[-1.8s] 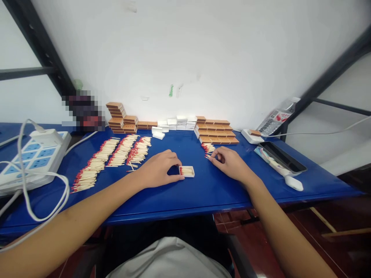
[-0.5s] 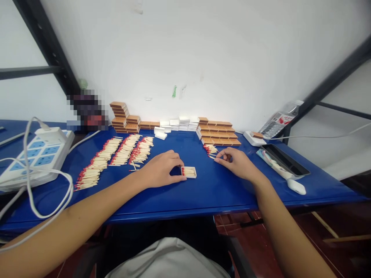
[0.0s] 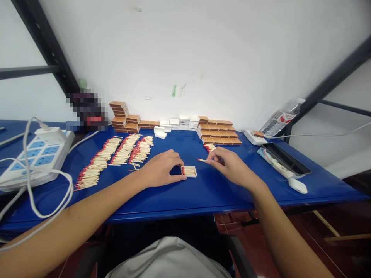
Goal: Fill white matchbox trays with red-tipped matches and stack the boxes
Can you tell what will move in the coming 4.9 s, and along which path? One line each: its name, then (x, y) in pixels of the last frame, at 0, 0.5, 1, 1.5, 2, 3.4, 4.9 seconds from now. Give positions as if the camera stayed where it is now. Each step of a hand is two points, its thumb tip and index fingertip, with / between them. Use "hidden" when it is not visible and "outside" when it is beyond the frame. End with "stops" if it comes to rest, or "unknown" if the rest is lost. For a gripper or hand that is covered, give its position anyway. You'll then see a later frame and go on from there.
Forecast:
red-tipped match: hidden hidden (213, 153) (211, 155) (188, 167) hidden hidden
red-tipped match: hidden hidden hidden hidden hidden (212, 153) (186, 168)
right hand: (207, 160)/(209, 163) (202, 158)/(203, 160) (215, 153)/(216, 154) (214, 154)/(215, 157) (193, 168)/(195, 171) (214, 154)/(216, 155) (185, 169)/(187, 172)

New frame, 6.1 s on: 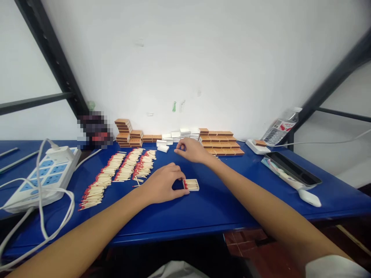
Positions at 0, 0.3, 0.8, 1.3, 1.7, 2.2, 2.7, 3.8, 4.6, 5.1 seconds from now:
white matchbox tray: (191, 185) (191, 183) (190, 181) (191, 184) (190, 183) (187, 180) (177, 162) (176, 163) hidden hidden
brown matchbox sleeve: (157, 137) (157, 137) (157, 137) (157, 137) (155, 136) (161, 129) (197, 168) (184, 162) (225, 135) (214, 130)
left hand: (189, 192)/(185, 186) (188, 189)/(185, 183) (187, 187)/(184, 182) (188, 191)/(185, 183) (187, 191)/(183, 184) (184, 186)/(180, 180) (176, 167)/(170, 165) (178, 170)/(176, 164) (178, 168)/(175, 165) (177, 171)/(176, 170)
right hand: (176, 150)/(179, 151) (179, 144)/(181, 145) (206, 131)/(206, 131) (156, 138)/(158, 134) (157, 137)/(154, 134) (162, 131)/(165, 130) (197, 167)/(196, 159) (184, 169)/(182, 159) (219, 141)/(221, 135) (215, 134)/(214, 130)

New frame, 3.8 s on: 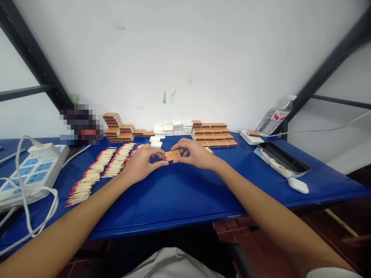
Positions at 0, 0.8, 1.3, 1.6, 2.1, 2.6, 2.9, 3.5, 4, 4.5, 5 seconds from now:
brown matchbox sleeve: (173, 155) (216, 127) (207, 122) stops
white matchbox tray: (156, 144) (156, 144) (156, 144) (156, 144) (156, 144) (156, 144) (155, 146) (171, 165) stops
left hand: (168, 163)/(166, 158) (168, 162)/(165, 159) (167, 165)/(166, 164) (166, 166)/(166, 165) (168, 166)/(167, 165) (169, 169)/(167, 169) (159, 153)/(156, 146) (168, 169)/(168, 163) (171, 173)/(170, 166) stops
right hand: (174, 162)/(172, 152) (210, 133)/(213, 126) (208, 126)/(207, 122) (209, 125)/(207, 123) (204, 122)/(203, 122) (161, 144)/(162, 142) (161, 150)/(161, 151) (201, 150)/(204, 150) (207, 156)/(209, 152) (206, 157)/(208, 153) (199, 156)/(202, 155)

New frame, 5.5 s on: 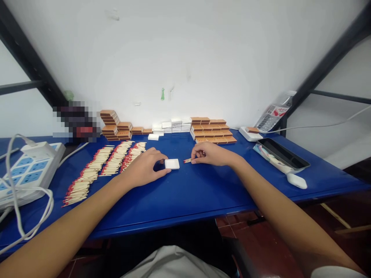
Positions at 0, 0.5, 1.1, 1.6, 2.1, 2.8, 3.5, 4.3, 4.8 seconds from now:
red-tipped match: (188, 160) (188, 160) (176, 164) hidden hidden hidden hidden hidden hidden
red-tipped match: (188, 162) (188, 162) (188, 161) (188, 161) (188, 161) (188, 162) (176, 166) hidden hidden
right hand: (190, 163)/(194, 162) (191, 163)/(194, 163) (179, 165)/(183, 165) (190, 159)/(192, 160) (191, 161)/(193, 162) (190, 163)/(194, 163) (179, 165)/(181, 165) (206, 156)/(212, 158) (204, 160)/(215, 162)

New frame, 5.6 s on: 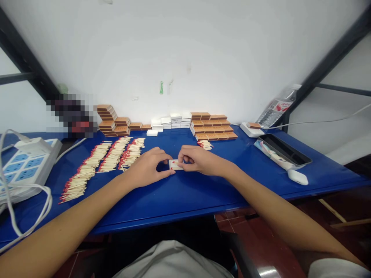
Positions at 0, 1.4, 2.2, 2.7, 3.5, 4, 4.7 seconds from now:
red-tipped match: hidden hidden hidden hidden hidden (204, 150) (181, 156)
right hand: (180, 165)/(183, 165) (193, 152)/(196, 153) (199, 157)/(202, 158) (197, 158)/(199, 158) (189, 150)/(194, 152) (205, 152)/(208, 153) (186, 156)/(188, 158)

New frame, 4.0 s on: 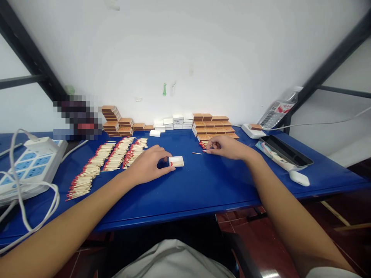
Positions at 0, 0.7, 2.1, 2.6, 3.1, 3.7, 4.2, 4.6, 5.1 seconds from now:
red-tipped match: (206, 151) (184, 156) hidden hidden hidden hidden hidden hidden hidden
red-tipped match: hidden hidden (209, 150) (209, 150) (210, 150) (206, 150) (178, 162) hidden hidden
right hand: (207, 153)/(210, 153) (188, 156)/(191, 158) (212, 149)/(214, 150) (212, 149)/(214, 151) (210, 152)/(215, 153) (205, 151)/(210, 153) (182, 161)/(184, 162) (199, 153)/(202, 152) (210, 149)/(213, 151)

